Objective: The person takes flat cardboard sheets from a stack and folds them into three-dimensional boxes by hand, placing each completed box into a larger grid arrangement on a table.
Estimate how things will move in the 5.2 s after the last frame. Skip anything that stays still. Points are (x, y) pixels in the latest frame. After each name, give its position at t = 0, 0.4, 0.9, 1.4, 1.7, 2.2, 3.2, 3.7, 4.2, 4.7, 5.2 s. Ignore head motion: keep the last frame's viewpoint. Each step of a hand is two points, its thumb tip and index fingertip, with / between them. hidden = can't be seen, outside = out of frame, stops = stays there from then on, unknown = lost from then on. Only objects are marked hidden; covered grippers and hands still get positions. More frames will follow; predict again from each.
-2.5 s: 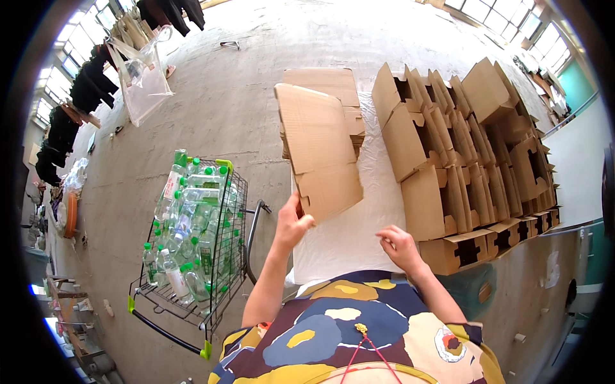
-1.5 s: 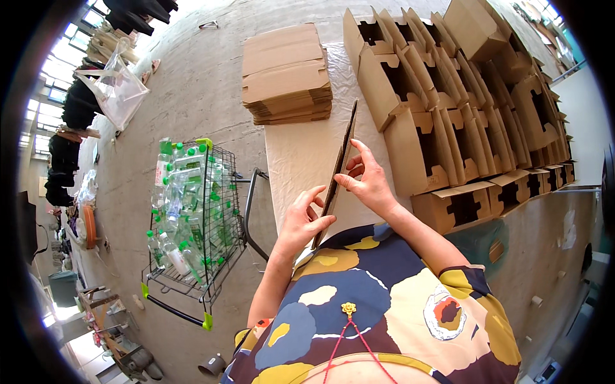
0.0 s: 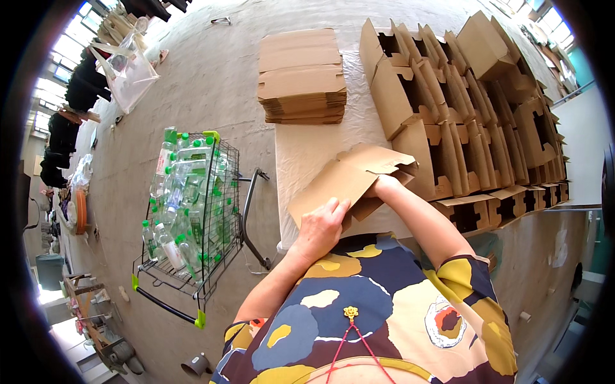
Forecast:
brown cardboard box: (351, 182) (348, 185) (347, 182) (352, 180) (333, 162) (333, 164) (334, 158) (331, 170) (338, 177) (341, 177) (344, 176)
left hand: (336, 218)/(347, 202) (346, 220)/(355, 206) (344, 211)/(351, 199) (333, 206)/(342, 197) (349, 219)/(356, 205) (256, 187)/(245, 153) (335, 226)/(329, 204) (306, 224)/(297, 205) (307, 220)/(298, 200) (304, 224)/(298, 197) (312, 207)/(299, 172)
right hand: (345, 188)/(338, 171) (343, 170)/(341, 155) (311, 201)/(309, 182) (354, 157)/(351, 153) (349, 156)/(338, 155) (356, 157)/(345, 156) (356, 182)/(344, 172) (372, 184)/(380, 179) (379, 198)/(386, 196) (378, 205)/(381, 202) (376, 203)/(378, 201)

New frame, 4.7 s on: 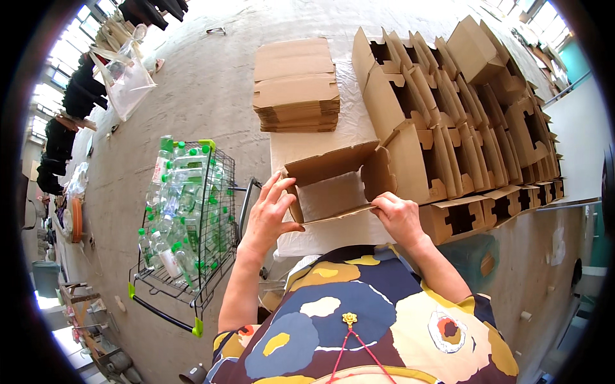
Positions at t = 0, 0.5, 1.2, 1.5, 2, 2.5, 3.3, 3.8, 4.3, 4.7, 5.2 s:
left hand: (300, 229)/(294, 202) (308, 212)/(294, 178) (319, 205)/(318, 182) (318, 205)/(318, 182) (317, 203)/(316, 184) (316, 201)/(316, 181) (311, 203)/(310, 194) (315, 208)/(306, 200) (308, 188)/(308, 180) (311, 192)/(311, 185) (307, 197)/(287, 177)
right hand: (374, 209)/(377, 206) (371, 207)/(374, 205) (368, 208)/(370, 200) (387, 169)/(399, 146) (385, 179)/(381, 146) (386, 177)/(380, 139) (378, 185)/(383, 179) (380, 188)/(388, 182) (374, 174)/(370, 164) (377, 175)/(375, 170) (380, 173)/(386, 151)

